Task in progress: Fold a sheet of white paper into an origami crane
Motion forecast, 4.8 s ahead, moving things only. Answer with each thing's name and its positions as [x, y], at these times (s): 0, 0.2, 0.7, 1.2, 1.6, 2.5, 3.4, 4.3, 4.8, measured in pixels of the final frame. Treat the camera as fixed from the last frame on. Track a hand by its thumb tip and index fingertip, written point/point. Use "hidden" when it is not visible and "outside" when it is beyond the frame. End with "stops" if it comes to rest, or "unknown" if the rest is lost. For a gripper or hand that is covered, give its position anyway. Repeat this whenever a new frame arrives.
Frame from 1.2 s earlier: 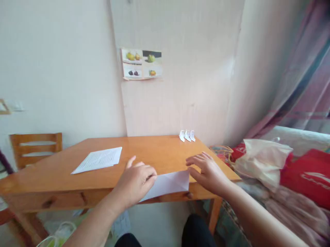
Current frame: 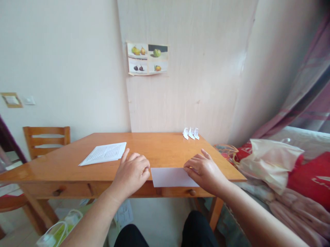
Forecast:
folded white paper sheet: [174, 177] [174, 166] [173, 163] [172, 164] [173, 168] [170, 160] [171, 159] [172, 169] [172, 168]
left hand: [145, 169]/[147, 172] [149, 165]/[151, 167] [165, 158]/[166, 155] [164, 156]/[164, 153] [163, 161]/[165, 160] [163, 165]/[166, 165] [159, 160]/[163, 153] [161, 161]/[164, 155] [165, 167]/[165, 155]
right hand: [187, 168]/[187, 172] [188, 163]/[187, 166] [172, 175]/[173, 171] [185, 168]/[183, 166] [181, 187]/[178, 168] [179, 159]/[178, 162] [174, 153]/[175, 156] [179, 154]/[176, 160] [176, 156]/[173, 149]

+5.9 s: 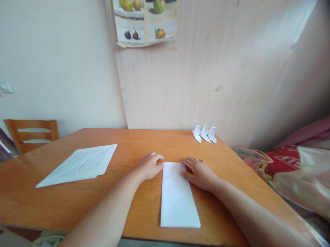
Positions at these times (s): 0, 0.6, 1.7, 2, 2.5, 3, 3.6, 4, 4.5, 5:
folded white paper sheet: [178, 192] [180, 182] [176, 162] [177, 162] [174, 158] [177, 159] [172, 156] [174, 157] [174, 158] [178, 166]
left hand: [163, 164]/[164, 163] [159, 159]/[158, 156] [173, 163]/[174, 166] [175, 164]/[175, 167] [168, 159]/[169, 162] [170, 161]/[172, 164] [155, 152]/[157, 154] [174, 157]/[172, 163] [169, 157]/[170, 157] [168, 160]/[169, 161]
right hand: [183, 172]/[180, 165] [184, 165]/[181, 158] [180, 165]/[180, 167] [181, 165]/[181, 168] [195, 156]/[194, 159] [185, 162]/[183, 159] [189, 159]/[188, 162] [185, 161]/[184, 164] [179, 167]/[178, 160] [187, 155]/[184, 161]

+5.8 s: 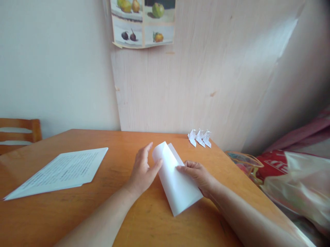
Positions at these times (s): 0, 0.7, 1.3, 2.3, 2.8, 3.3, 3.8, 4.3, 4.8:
folded white paper sheet: [176, 178] [177, 189] [172, 186] [167, 190] [165, 190] [166, 191] [165, 190] [166, 186] [164, 178]
left hand: [161, 160]/[154, 145] [174, 176]/[174, 160] [161, 164]/[163, 168] [160, 184]/[167, 177] [157, 184]/[168, 178] [156, 184]/[167, 179] [158, 184]/[168, 178] [162, 182]/[166, 177] [159, 163]/[163, 169]
right hand: [178, 167]/[184, 171] [175, 171]/[182, 177] [180, 167]/[184, 173] [189, 173]/[183, 172] [189, 178]/[180, 169] [194, 189]/[178, 181] [191, 194]/[180, 185] [188, 192]/[182, 188] [186, 185]/[183, 184]

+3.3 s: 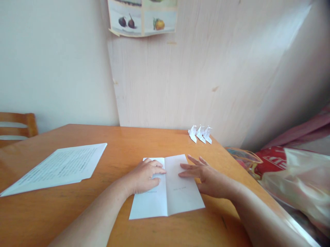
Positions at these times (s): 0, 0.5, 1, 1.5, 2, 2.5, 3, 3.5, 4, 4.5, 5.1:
folded white paper sheet: [167, 187] [166, 186] [166, 182] [164, 174] [167, 165] [166, 167] [163, 168] [161, 168] stops
left hand: [157, 180]/[168, 175] [158, 180]/[168, 174] [162, 178]/[167, 173] [160, 159]/[164, 165] [138, 141]/[145, 147] [144, 150]/[143, 140] [173, 183]/[178, 176] [170, 183]/[176, 173] stops
right hand: [195, 185]/[178, 177] [191, 190]/[181, 181] [189, 188]/[182, 184] [187, 181]/[184, 180] [183, 168]/[193, 176] [182, 166]/[189, 171] [182, 166]/[186, 163] [182, 175]/[177, 169] [182, 177]/[176, 170] stops

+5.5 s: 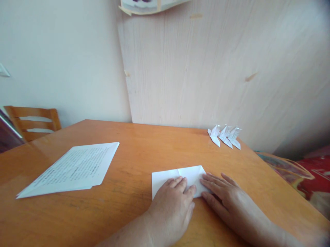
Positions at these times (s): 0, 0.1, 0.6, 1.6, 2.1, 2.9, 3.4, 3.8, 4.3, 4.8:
left hand: [194, 202]/[198, 190] [194, 202]/[197, 190] [193, 204]/[196, 189] [197, 216]/[196, 191] [199, 217]/[196, 193] [199, 216]/[193, 190] [189, 211]/[192, 191] [190, 212]/[191, 189] [193, 219]/[193, 192] [194, 236]/[191, 195]
right hand: [206, 194]/[198, 182] [206, 194]/[198, 182] [207, 216]/[201, 180] outside/[196, 189] [214, 241]/[211, 194] [203, 214]/[194, 190] [196, 217]/[189, 195] [197, 215]/[190, 192] [198, 215]/[191, 192] [198, 215]/[192, 197]

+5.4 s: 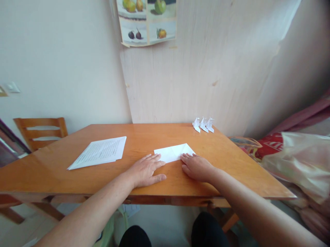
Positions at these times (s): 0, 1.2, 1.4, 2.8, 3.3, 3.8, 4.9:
left hand: [165, 178]/[165, 163] [168, 158]/[169, 160] [168, 159]/[170, 159] [168, 158]/[170, 159] [167, 159]/[170, 159] [167, 159]/[170, 159] [163, 157]/[168, 157]
right hand: [184, 166]/[181, 159] [185, 165]/[180, 160] [187, 154]/[183, 153] [182, 158]/[183, 156] unknown

